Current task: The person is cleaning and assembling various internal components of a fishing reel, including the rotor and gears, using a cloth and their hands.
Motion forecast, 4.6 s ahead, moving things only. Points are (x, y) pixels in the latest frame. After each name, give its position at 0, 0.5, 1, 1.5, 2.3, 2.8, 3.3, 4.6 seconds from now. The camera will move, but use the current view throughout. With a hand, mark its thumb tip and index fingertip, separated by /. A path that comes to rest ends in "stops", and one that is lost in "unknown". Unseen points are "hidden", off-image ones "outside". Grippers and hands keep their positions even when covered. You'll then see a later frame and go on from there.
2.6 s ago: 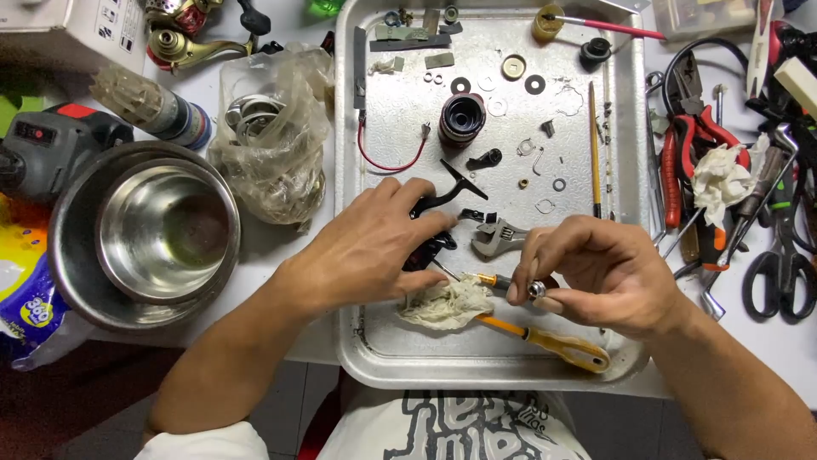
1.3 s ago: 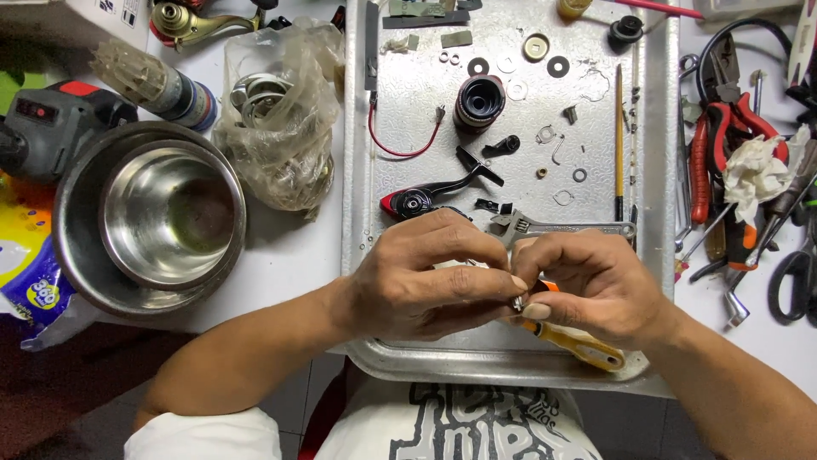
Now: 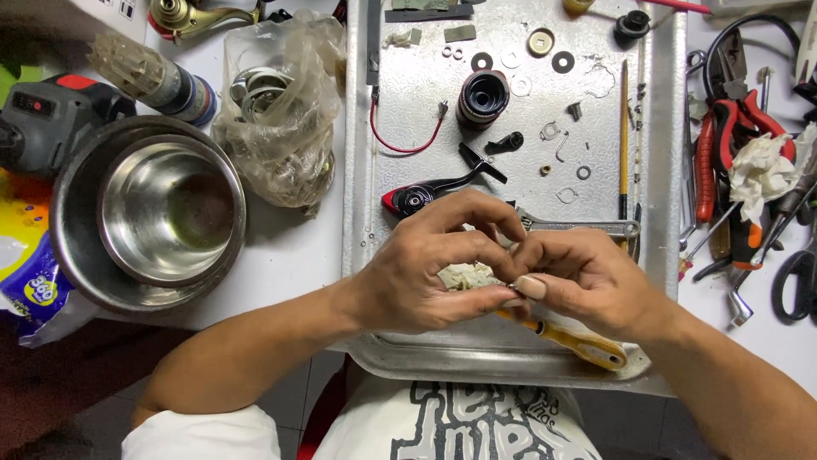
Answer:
left hand: (518, 295)/(514, 275) (515, 283)/(507, 270) (516, 287)/(507, 266) (508, 277)/(514, 270) (504, 286)/(516, 274) (508, 287)/(519, 270) (506, 288)/(517, 275) (514, 289)/(523, 264)
right hand: (521, 286)/(519, 300) (521, 272)/(517, 288) (529, 272)/(518, 281) (534, 288)/(524, 267) (529, 291)/(530, 267) (535, 289)/(535, 271) (525, 294)/(521, 272) (538, 278)/(512, 275)

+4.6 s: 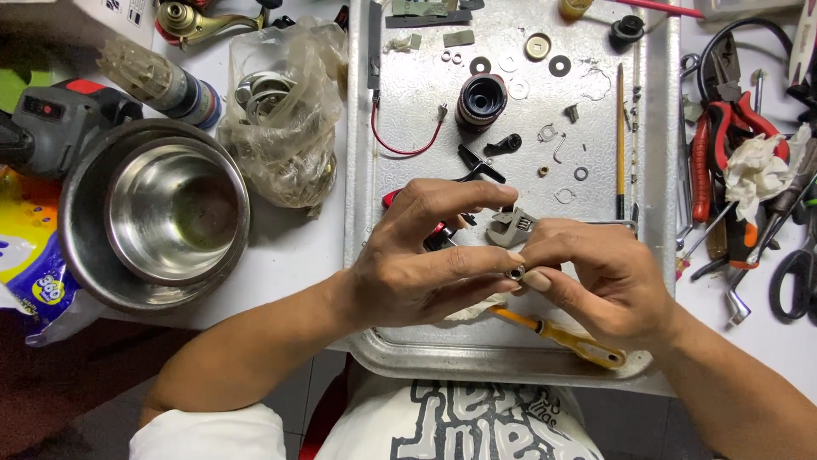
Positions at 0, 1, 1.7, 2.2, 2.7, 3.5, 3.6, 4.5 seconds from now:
small silver nut: (517, 272) (519, 271) (513, 251) (511, 252) (516, 259) (521, 253) (525, 247) (560, 207)
red and black fishing reel body: (411, 201) (411, 201) (411, 201) (411, 201) (411, 201) (411, 201) (411, 201) (439, 209)
left hand: (511, 285)/(519, 260) (512, 271)/(526, 252) (505, 253)/(512, 235) (509, 254)/(518, 237) (508, 261)/(513, 246) (483, 249)/(495, 235) (477, 228)/(465, 218) (430, 249)/(460, 189)
right hand: (534, 275)/(510, 273) (533, 274)/(520, 260) (542, 254)/(527, 258) (524, 259)/(522, 242) (525, 269)/(520, 251) (529, 261)/(528, 249) (536, 257)/(531, 245) (568, 220)/(570, 205)

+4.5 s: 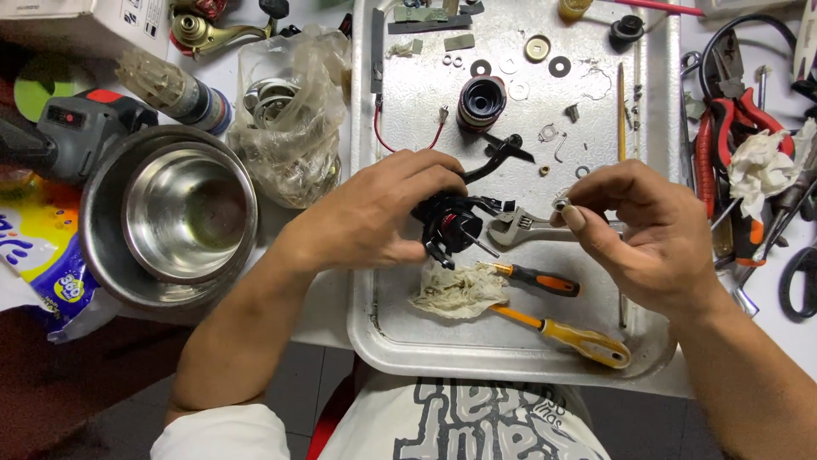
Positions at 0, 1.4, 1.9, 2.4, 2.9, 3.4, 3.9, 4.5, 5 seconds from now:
small silver nut: (560, 204) (549, 184) (549, 184) (549, 184) (549, 184) (549, 184) (549, 184) (549, 184) (543, 190)
red and black fishing reel body: (440, 207) (502, 226) (504, 226) (503, 224) (502, 224) (497, 222) (466, 198) (471, 209) (474, 213)
black reel rotor: (453, 227) (509, 251) (508, 252) (508, 251) (507, 251) (502, 248) (461, 215) (468, 229) (470, 232)
left hand: (434, 248)/(462, 188) (502, 287)/(519, 214) (502, 284)/(515, 205) (505, 282)/(517, 205) (505, 284)/(518, 206) (499, 275)/(516, 206) (477, 241)/(484, 164) (493, 260)/(499, 186) (493, 263)/(503, 187)
right hand: (569, 218)/(571, 202) (511, 306)/(538, 208) (512, 308)/(534, 208) (507, 305)/(536, 207) (496, 292)/(537, 210) (493, 297)/(537, 206) (574, 176)/(585, 159) (550, 195)/(560, 173) (549, 194)/(557, 175)

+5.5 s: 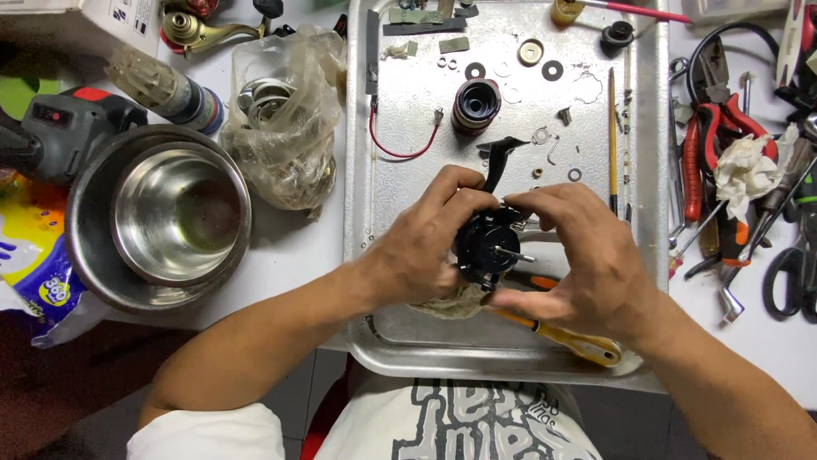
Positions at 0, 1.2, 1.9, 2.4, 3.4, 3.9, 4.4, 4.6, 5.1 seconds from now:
red and black fishing reel body: (480, 224) (461, 229) (437, 211) (439, 225) (427, 225) (426, 220) (421, 212) stops
black reel rotor: (489, 249) (607, 187) (589, 186) (585, 185) (593, 180) (601, 177) (632, 166) (639, 165) (626, 172)
crumpled stained cleaning tissue: (451, 302) (451, 302) (451, 302) (451, 302) (451, 302) (451, 302) (451, 302) (476, 291) (496, 333)
left hand: (504, 275)/(496, 201) (473, 253)/(487, 189) (437, 235)/(459, 172) (479, 252)/(473, 188) (442, 272)/(448, 195) (430, 262)/(441, 189) (457, 271)/(453, 202) (460, 318)/(461, 281) (486, 349)/(454, 339)
right hand: (487, 303)/(517, 200) (677, 169)/(562, 166) (653, 164)/(547, 177) (644, 164)/(538, 178) (655, 163)/(551, 171) (663, 162)/(554, 166) (710, 151)/(579, 153) (718, 152)/(590, 146) (700, 158)/(573, 158)

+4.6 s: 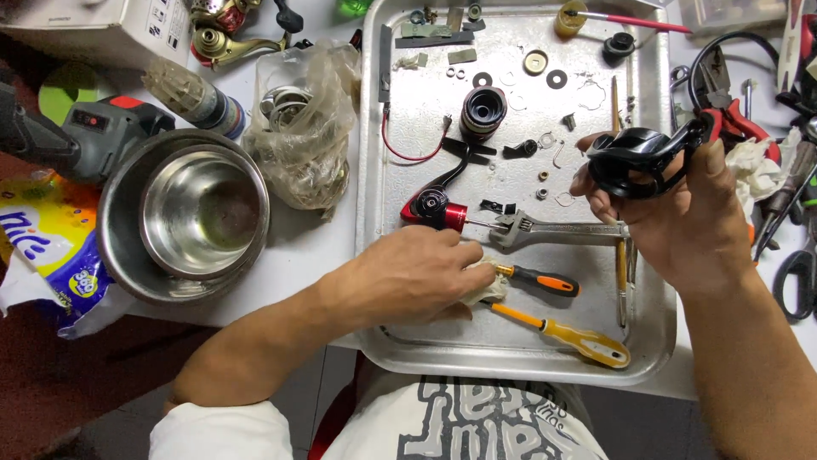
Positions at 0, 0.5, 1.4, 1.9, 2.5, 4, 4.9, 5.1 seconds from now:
black reel rotor: (638, 162) (626, 170) (580, 189) (534, 244) (479, 211) (508, 272) (500, 253) (499, 256)
crumpled stained cleaning tissue: (483, 286) (502, 325) (493, 327) (488, 328) (488, 328) (565, 252) (523, 244) (525, 255)
left hand: (467, 315)/(468, 278) (492, 343)/(461, 334) (497, 321)/(506, 328) (500, 321)/(495, 191) (465, 228)/(494, 156) (488, 318)/(531, 222) (499, 307)/(513, 207) (499, 314)/(516, 212)
right hand: (710, 146)/(592, 147) (694, 152)/(576, 160) (625, 190)/(556, 163) (549, 296)/(546, 186) (507, 305)/(517, 247) (559, 258)/(577, 227) (536, 275)/(520, 244) (537, 294)/(519, 269)

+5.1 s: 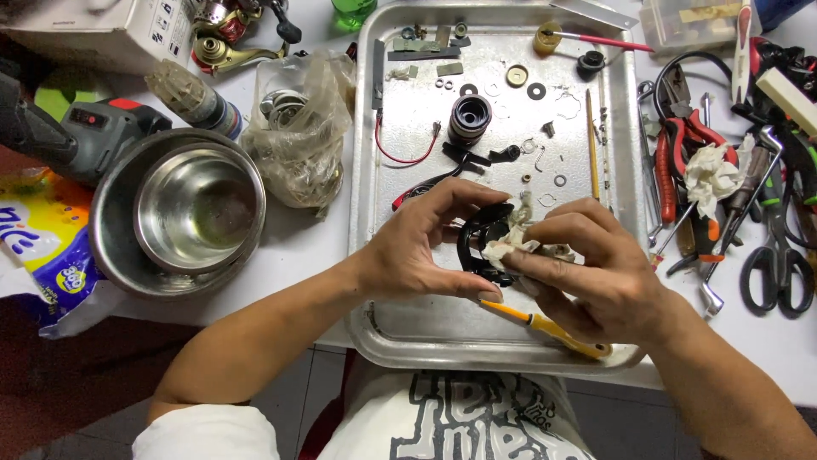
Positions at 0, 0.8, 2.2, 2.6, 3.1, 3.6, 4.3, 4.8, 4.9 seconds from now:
black reel rotor: (489, 243) (489, 256) (491, 257) (486, 250) (491, 258) (489, 257) (497, 256) (498, 228) (500, 236)
crumpled stained cleaning tissue: (513, 238) (495, 233) (504, 229) (517, 219) (508, 230) (509, 221) (508, 247) (564, 215) (525, 223)
left hand: (490, 297)/(504, 203) (505, 295)/(510, 217) (501, 307)/(512, 211) (498, 293)/(507, 213) (489, 305)/(515, 229) (493, 301)/(512, 180) (497, 303)/(510, 172) (480, 254)/(514, 182) (486, 272)/(518, 194)
right hand: (525, 279)/(508, 255) (504, 282)/(486, 247) (522, 260)/(504, 233) (543, 249)/(536, 225) (530, 269)/(520, 254) (552, 238)/(520, 229) (522, 242)/(533, 226) (585, 224)/(598, 199) (545, 235)/(562, 215)

